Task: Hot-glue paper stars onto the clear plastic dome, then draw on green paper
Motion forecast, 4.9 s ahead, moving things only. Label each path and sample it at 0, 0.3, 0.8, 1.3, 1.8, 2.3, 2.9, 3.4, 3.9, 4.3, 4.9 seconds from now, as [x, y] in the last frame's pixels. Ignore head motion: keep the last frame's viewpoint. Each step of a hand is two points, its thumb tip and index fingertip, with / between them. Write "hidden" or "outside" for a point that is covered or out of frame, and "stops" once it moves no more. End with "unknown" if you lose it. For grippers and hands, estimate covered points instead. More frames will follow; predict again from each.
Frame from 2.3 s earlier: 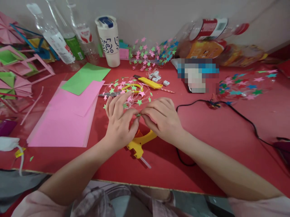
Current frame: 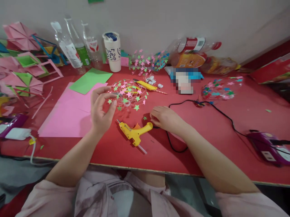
yellow hot glue gun: [135, 133] [135, 133] [135, 133] [132, 135] [147, 129] [149, 126] [149, 126] [149, 127] [148, 126] [133, 130] [134, 131]
small pink paper star: hidden hidden [133, 122] [113, 105] [121, 104] [124, 110] [124, 110] [124, 109] [123, 109] [122, 109] [131, 117]
left hand: [115, 100]/[116, 98] [130, 116]/[132, 117] [129, 117]/[127, 124] [111, 104]/[111, 111] [117, 105]/[118, 110] [123, 109]/[125, 114] [122, 109]/[124, 114] [122, 109]/[124, 114] [119, 110]/[122, 113] [118, 108]/[121, 112] [128, 117]/[127, 122]
right hand: [152, 117]/[153, 119] [146, 116]/[150, 116] [139, 122]/[135, 121] [140, 133]/[134, 131] [143, 127]/[141, 122] [140, 131]/[147, 129] [140, 129]/[149, 130] [140, 129]/[150, 130] [141, 127]/[148, 128] [144, 133]/[133, 128] [135, 120]/[133, 122]

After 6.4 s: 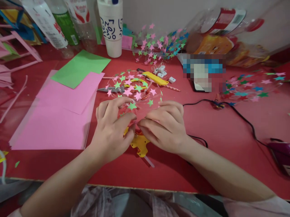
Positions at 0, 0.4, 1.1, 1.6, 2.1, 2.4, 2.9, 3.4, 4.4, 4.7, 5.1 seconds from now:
small pink paper star: [137, 123] [137, 122] [137, 121] [137, 120] [137, 120] [136, 120] [136, 120] [136, 120] [136, 114] stops
left hand: [130, 121]/[134, 119] [130, 120]/[134, 120] [130, 121]/[135, 120] [130, 120]/[135, 119] [130, 120]/[134, 119] [131, 120]/[136, 119] [131, 118]/[136, 119] [132, 115]/[134, 119] [131, 112]/[132, 114] [132, 113]/[134, 117] [134, 116]/[137, 118]
right hand: [141, 121]/[140, 125] [141, 121]/[140, 124] [141, 119]/[140, 122] [141, 120]/[139, 121] [140, 122]/[139, 122] [141, 123]/[140, 122] [141, 123]/[138, 123] [141, 122]/[139, 122] [143, 121]/[140, 119] [143, 121]/[139, 119] [142, 120]/[138, 115]

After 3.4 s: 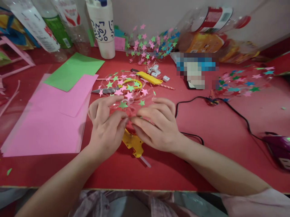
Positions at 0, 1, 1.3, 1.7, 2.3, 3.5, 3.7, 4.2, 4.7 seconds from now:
left hand: [125, 115]/[127, 119] [123, 112]/[125, 114] [125, 113]/[127, 117] [127, 115]/[130, 118] [128, 118]/[132, 119] [119, 111]/[114, 97] [109, 104]/[102, 97] [81, 90]/[86, 104] [77, 89]/[90, 102]
right hand: [134, 122]/[132, 122] [136, 120]/[133, 119] [136, 120]/[132, 118] [135, 120]/[130, 115] [134, 117]/[134, 116] [135, 122]/[134, 113] [137, 118]/[136, 109] [157, 114]/[159, 118] [154, 131]/[154, 130]

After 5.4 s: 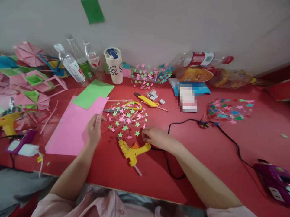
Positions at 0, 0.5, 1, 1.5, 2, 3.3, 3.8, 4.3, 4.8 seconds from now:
clear plastic dome with pink and green stars: [128, 119] [128, 119] [128, 119] [128, 118] [128, 116] [127, 116] [126, 121] [125, 125] [127, 124]
left hand: [99, 115]/[104, 121] [98, 116]/[105, 123] [98, 116]/[105, 122] [103, 112]/[103, 108] [108, 112]/[108, 108] [108, 102]/[111, 104] [109, 116]/[113, 116] [102, 115]/[103, 126] [114, 110]/[116, 108]
right hand: [147, 138]/[144, 139] [146, 137]/[144, 137] [145, 138]/[144, 138] [148, 130]/[145, 130] [151, 127]/[148, 127] [132, 141]/[131, 141] [146, 122]/[145, 122] [156, 112]/[155, 111] [144, 134]/[143, 134]

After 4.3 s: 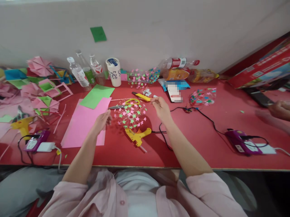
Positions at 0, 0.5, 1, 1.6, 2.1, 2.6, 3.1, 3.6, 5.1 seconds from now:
left hand: [112, 109]/[112, 118] [121, 104]/[121, 104] [123, 114]/[122, 114] [121, 109]/[123, 111] [125, 110]/[125, 111] [122, 111]/[120, 113] [116, 113]/[116, 111] [130, 129]/[129, 124] [136, 128]/[134, 125]
right hand: [153, 103]/[152, 102] [147, 117]/[146, 118] [152, 108]/[151, 109] [151, 110]/[150, 110] [150, 109]/[149, 109] [150, 109]/[149, 108] [156, 111]/[154, 111] [148, 124]/[147, 125] [143, 128]/[140, 129]

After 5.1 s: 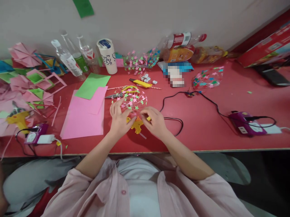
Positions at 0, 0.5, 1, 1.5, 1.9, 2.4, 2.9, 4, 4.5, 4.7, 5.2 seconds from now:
yellow hot glue gun: [137, 125] [137, 125] [137, 125] [134, 124] [132, 124] [145, 114] [143, 120] stops
small green paper star: hidden [133, 112] [134, 112] [117, 107] [119, 111] [118, 100] [123, 108] stops
left hand: [135, 115]/[133, 113] [129, 115]/[129, 114] [132, 113]/[131, 113] [116, 107]/[116, 110] [117, 111]/[117, 114] [114, 103]/[115, 106] [120, 108]/[121, 110] stops
right hand: [142, 115]/[139, 116] [140, 115]/[137, 116] [138, 113]/[135, 109] [144, 125]/[140, 125] [139, 123]/[134, 121] [142, 121]/[141, 115] [137, 125]/[140, 122] [137, 124]/[144, 125] [137, 124]/[142, 124] [137, 125]/[141, 123] [136, 126]/[139, 122]

